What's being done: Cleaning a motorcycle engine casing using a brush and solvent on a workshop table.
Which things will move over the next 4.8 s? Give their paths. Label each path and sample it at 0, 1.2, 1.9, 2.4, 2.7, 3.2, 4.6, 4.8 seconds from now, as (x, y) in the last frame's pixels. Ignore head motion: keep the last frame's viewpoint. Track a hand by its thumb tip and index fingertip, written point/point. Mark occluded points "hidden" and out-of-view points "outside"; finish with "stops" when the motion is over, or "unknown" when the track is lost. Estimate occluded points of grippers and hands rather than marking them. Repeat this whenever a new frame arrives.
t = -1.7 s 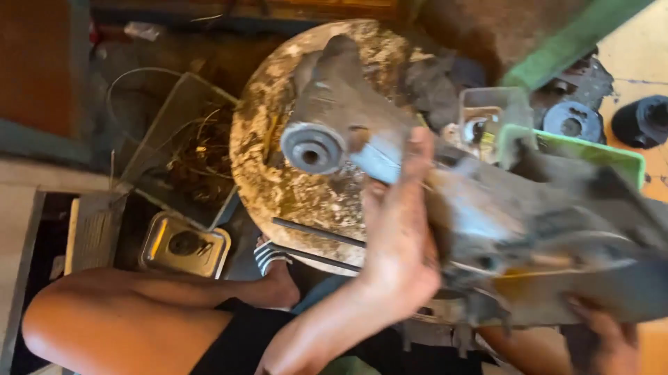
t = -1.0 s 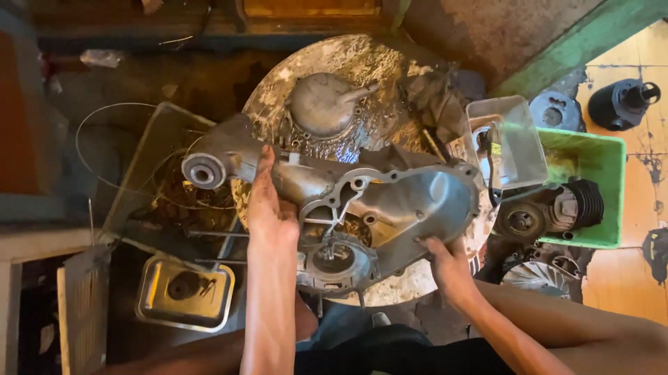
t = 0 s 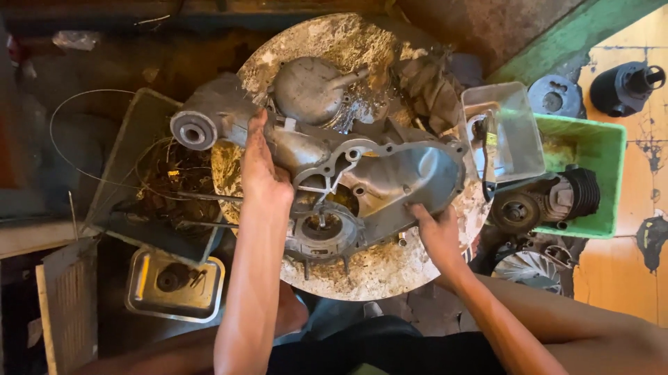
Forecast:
grey metal engine casing: (329, 182) (319, 154) (319, 163) (317, 163) (318, 167) (351, 171) (330, 168) (329, 167)
paintbrush with black-tipped handle: (488, 151) (488, 151) (528, 126) (501, 130) (486, 133) (486, 132) (363, 204) (374, 204)
left hand: (259, 113)/(260, 117) (253, 92)/(251, 95) (249, 104)/(250, 95) (243, 113)/(248, 104) (258, 97)/(258, 105) (324, 83)/(327, 44) (311, 117)/(316, 122) (309, 117)/(317, 120)
right hand: (411, 207)/(410, 201) (479, 207)/(473, 165) (514, 122)/(510, 114) (494, 122)/(496, 113) (491, 135)/(491, 125) (484, 120)/(484, 118) (348, 214)/(348, 207) (357, 212)/(354, 206)

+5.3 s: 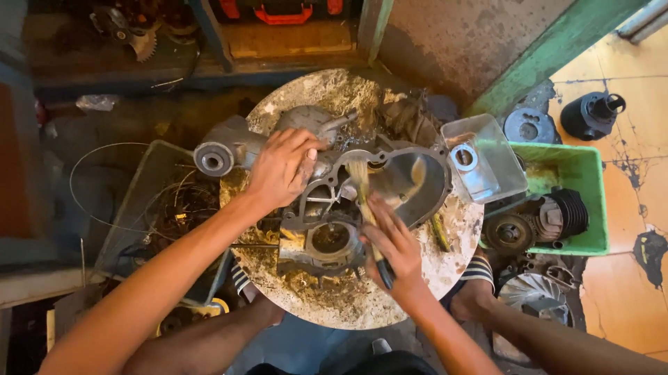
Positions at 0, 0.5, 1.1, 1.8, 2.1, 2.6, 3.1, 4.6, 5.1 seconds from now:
paintbrush with black-tipped handle: (369, 221) (372, 230) (387, 227) (377, 214) (377, 232) (373, 236) (381, 236) (488, 159) (509, 215)
left hand: (313, 153)/(319, 151) (311, 151)/(319, 153) (310, 152)/(321, 152) (341, 175)/(334, 158) (339, 174)/(332, 161) (338, 171)/(332, 159) stops
right hand: (363, 236)/(358, 228) (365, 236)/(357, 236) (381, 237)/(374, 235) (371, 211)/(365, 209) (366, 231)/(366, 234) (365, 237)/(361, 236) (370, 236)/(366, 236) (468, 150)/(467, 145) (486, 190)/(487, 195)

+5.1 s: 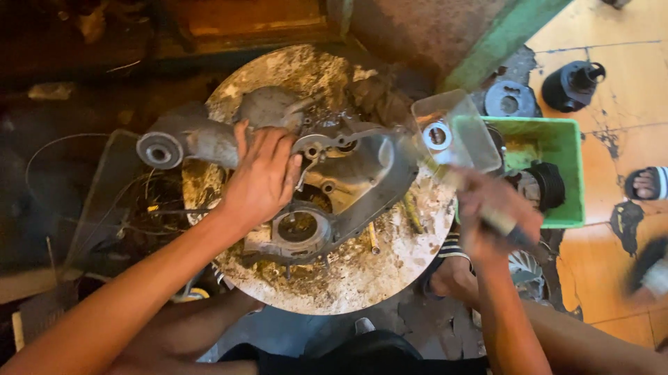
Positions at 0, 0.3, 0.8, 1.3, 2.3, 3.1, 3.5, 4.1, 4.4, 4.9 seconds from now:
paintbrush with black-tipped handle: (475, 198) (351, 226) (374, 226) (369, 194) (368, 241) (378, 219) (375, 194) (367, 170) (365, 165) (369, 169)
right hand: (451, 174)/(454, 178) (352, 240)/(335, 222) (359, 229)/(345, 216) (357, 199)/(348, 187) (366, 245)/(355, 240) (377, 230)/(355, 218) (374, 200)/(355, 186) (356, 175)/(343, 163) (354, 167)/(346, 162) (361, 174)/(346, 166)

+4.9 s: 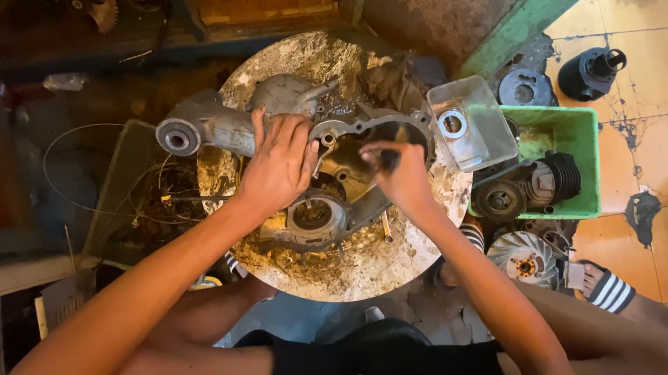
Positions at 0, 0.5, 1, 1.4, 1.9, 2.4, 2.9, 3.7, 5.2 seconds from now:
paintbrush with black-tipped handle: (383, 157) (375, 166) (379, 168) (379, 158) (390, 179) (409, 188) (406, 190) (393, 222) (483, 124)
right hand: (375, 163)/(360, 155) (376, 170)/(365, 166) (379, 181)/(364, 169) (379, 167)/(361, 155) (395, 189)/(372, 181) (413, 201)/(390, 196) (406, 198)/(387, 192) (391, 225)/(371, 221) (485, 130)/(475, 122)

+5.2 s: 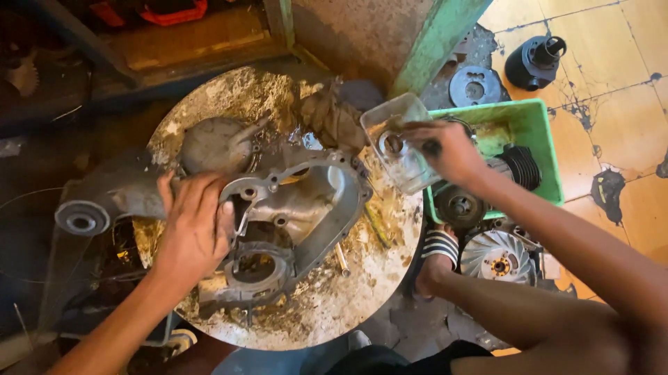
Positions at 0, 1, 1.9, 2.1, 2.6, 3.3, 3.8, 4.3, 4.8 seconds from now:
grey metal engine casing: (235, 224) (218, 243) (238, 227) (239, 226) (237, 228) (240, 225) stops
paintbrush with black-tipped handle: (415, 144) (428, 198) (229, 327) (231, 326) (223, 330) (243, 314) (224, 329) (228, 329) (227, 315)
left hand: (227, 204)/(228, 187) (182, 227)/(188, 198) (194, 220)/(193, 181) (194, 220)/(197, 181) (195, 223)/(195, 183) (196, 223)/(200, 184) (194, 222)/(199, 183) (194, 222)/(198, 182) (203, 216)/(198, 178)
right hand: (419, 150)/(407, 144) (404, 189)/(390, 184) (222, 345)/(214, 324) (229, 337)/(222, 323) (229, 336)/(219, 324) (248, 335)/(235, 320) (225, 337)/(216, 328) (243, 333)/(216, 339) (265, 315)/(210, 323)

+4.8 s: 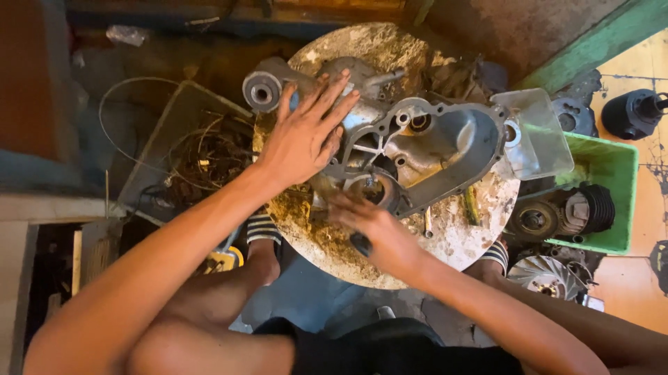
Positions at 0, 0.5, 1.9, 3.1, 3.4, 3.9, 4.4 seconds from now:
paintbrush with black-tipped handle: (342, 221) (349, 224) (370, 243) (351, 241) (350, 245) (371, 230) (350, 252)
right hand: (373, 233)/(328, 221) (366, 227)/(342, 234) (406, 248)/(357, 243) (371, 243)/(340, 239) (372, 243)/(341, 240) (369, 239)/(357, 226) (369, 256)/(348, 240)

